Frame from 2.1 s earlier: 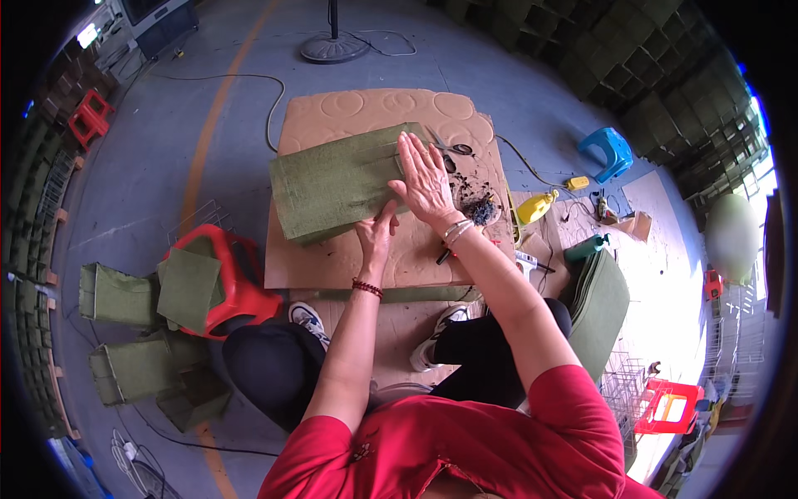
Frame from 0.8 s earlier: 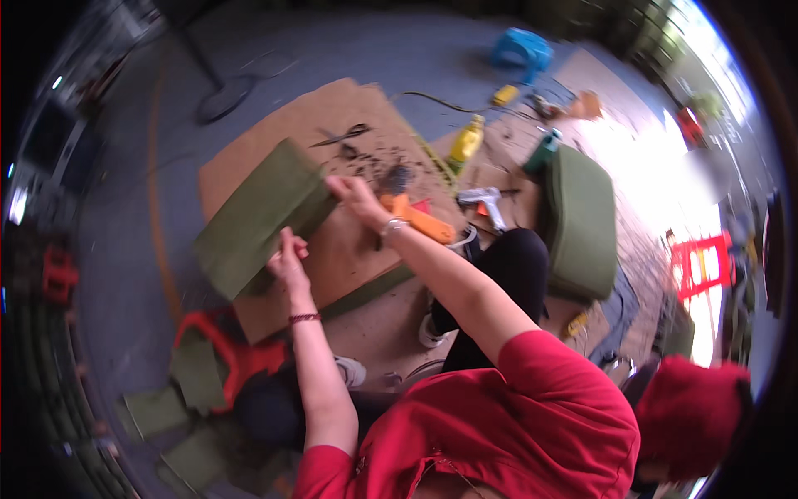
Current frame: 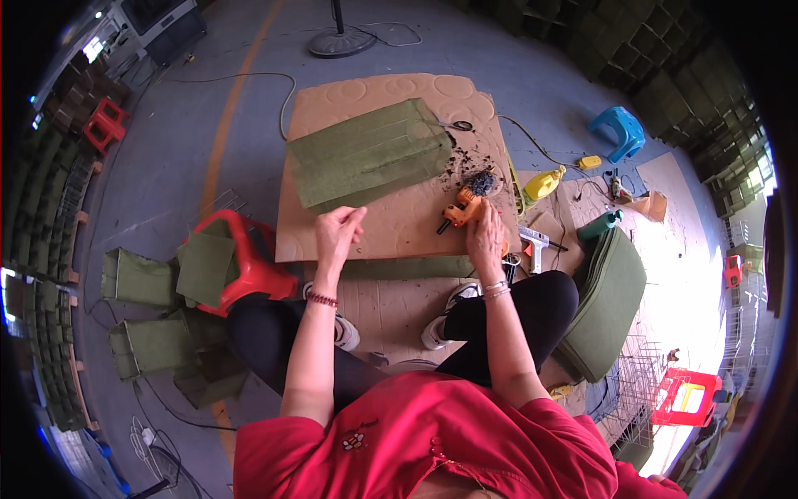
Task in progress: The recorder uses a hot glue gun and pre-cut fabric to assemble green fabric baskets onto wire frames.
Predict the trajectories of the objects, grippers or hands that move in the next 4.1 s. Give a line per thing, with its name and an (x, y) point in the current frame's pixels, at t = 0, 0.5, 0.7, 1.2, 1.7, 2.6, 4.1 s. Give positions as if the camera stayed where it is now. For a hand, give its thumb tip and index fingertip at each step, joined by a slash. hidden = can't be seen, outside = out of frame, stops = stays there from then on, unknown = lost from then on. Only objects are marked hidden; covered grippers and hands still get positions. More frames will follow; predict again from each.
orange hot glue gun: (469, 206) (487, 200) (508, 209) (379, 238) (377, 235) hidden (419, 216)
left hand: (364, 208)/(364, 219) (309, 194)/(315, 180) (309, 187)/(309, 179) (309, 170)/(309, 164) (309, 168)/(311, 162) (309, 167)/(309, 162) (306, 158)/(309, 153)
right hand: (469, 223)/(484, 200) (485, 215)/(499, 204) (498, 215)/(494, 204) (369, 252)/(361, 247) (366, 249)/(361, 242) unknown

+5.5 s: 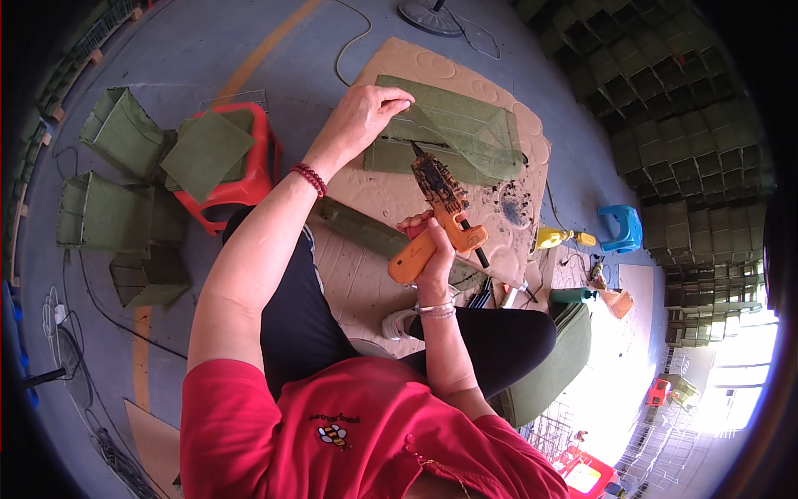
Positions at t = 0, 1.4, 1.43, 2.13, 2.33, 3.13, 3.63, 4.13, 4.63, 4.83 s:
orange hot glue gun: (443, 212) (516, 234) (517, 235) (506, 246) stops
left hand: (405, 103)/(406, 100) (386, 139)/(391, 132) (382, 141)/(388, 134) (362, 132)/(365, 118) (377, 119)/(382, 120) (391, 101)/(388, 111) (390, 97)/(395, 106) (393, 97)/(401, 96) (395, 100)/(399, 99) (391, 99)/(395, 100)
right hand: (432, 221)/(423, 217) (499, 244)/(515, 247) (503, 241)/(518, 246) (398, 177)/(411, 158) (374, 163)/(382, 140) (396, 125)/(403, 125) (390, 137)/(399, 143) (384, 148)/(388, 147) (380, 156)/(385, 154) (379, 158)/(382, 158)

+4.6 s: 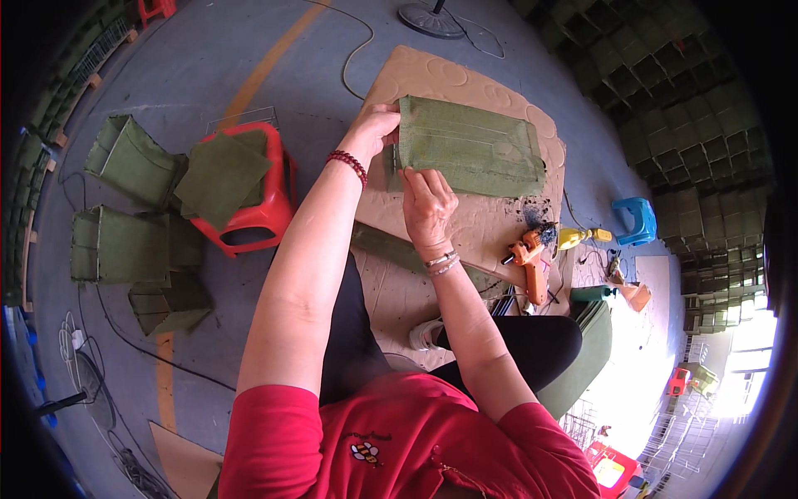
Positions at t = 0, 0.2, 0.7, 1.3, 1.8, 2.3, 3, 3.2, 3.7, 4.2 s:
left hand: (412, 114)/(416, 113) (408, 113)/(412, 113) (410, 154)/(396, 158) (399, 164)/(403, 155) (390, 163)/(394, 153) (397, 168)/(388, 184) (391, 168)/(382, 146) (391, 169)/(381, 148) (387, 188)/(376, 189) (402, 169)/(403, 171)
right hand: (404, 175)/(409, 174) (403, 177)/(407, 178) (401, 178)/(402, 177) (418, 182)/(412, 188) (411, 170)/(406, 174) (405, 168)/(400, 177) (397, 166)/(392, 174) (402, 168)/(398, 177) (406, 168)/(400, 176) (414, 172)/(409, 182)

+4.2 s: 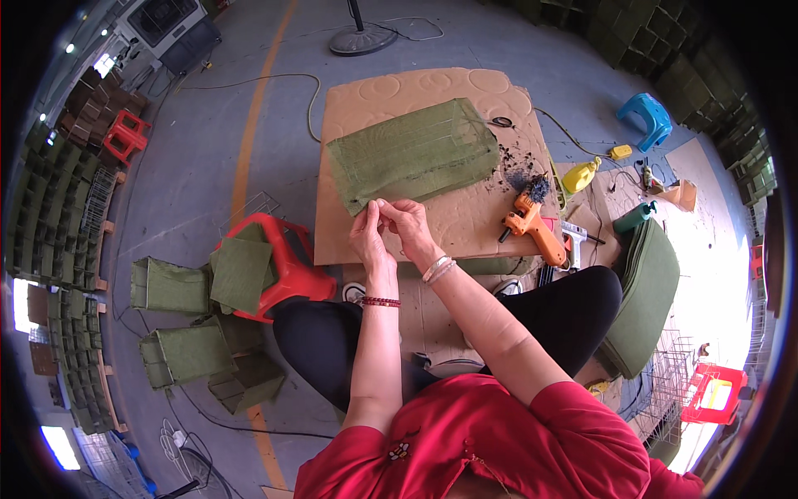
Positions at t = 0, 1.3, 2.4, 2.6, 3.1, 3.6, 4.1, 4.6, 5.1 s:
left hand: (370, 203)/(374, 203) (405, 188)/(405, 198) (416, 186)/(415, 197) (415, 184)/(414, 195) (414, 183)/(414, 194) (421, 186)/(424, 197) (428, 181)/(430, 192) (431, 180)/(431, 198) (436, 180)/(440, 196)
right hand: (379, 201)/(380, 211) (417, 186)/(418, 196) (444, 172)/(447, 185) (443, 172)/(446, 185) (427, 178)/(428, 190) (424, 179)/(424, 189) (443, 172)/(446, 184) (440, 130)/(446, 112) (431, 147)/(437, 116)

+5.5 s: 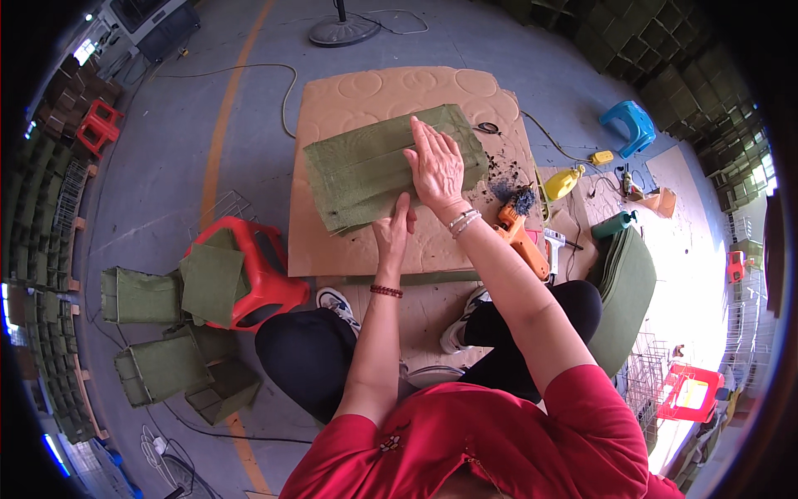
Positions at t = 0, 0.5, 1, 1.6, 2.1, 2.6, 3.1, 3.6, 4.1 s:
left hand: (405, 192)/(410, 213) (401, 193)/(407, 208) (386, 193)/(397, 211) (373, 201)/(385, 227) (360, 205)/(375, 229) (350, 210)/(368, 233) (349, 210)/(368, 232) (359, 226)/(368, 229) (338, 218)/(349, 232)
right hand: (406, 150)/(415, 117) (386, 160)/(400, 124) (375, 159)/(395, 122) (368, 178)/(377, 137) unknown

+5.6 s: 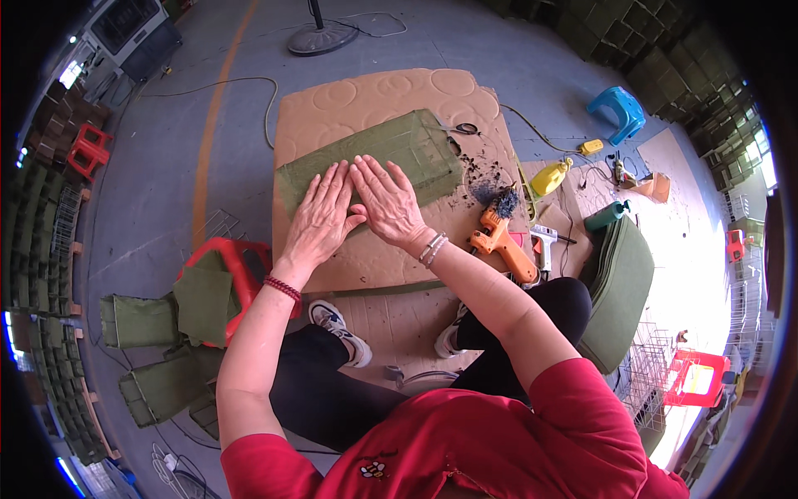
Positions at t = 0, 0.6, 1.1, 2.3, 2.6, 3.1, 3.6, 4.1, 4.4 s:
green fabric basket on wire frame: (369, 168) (365, 171) (364, 174) (367, 169) (365, 169) (361, 175) (343, 134) (384, 151) (379, 164)
right hand: (352, 208)/(355, 166) (403, 190)/(405, 145) (406, 191)/(403, 150) (381, 208)/(372, 159) (394, 193)/(387, 149) (431, 158)/(446, 127) (427, 164)/(414, 162) (462, 146)/(452, 135) (421, 144)/(423, 127)

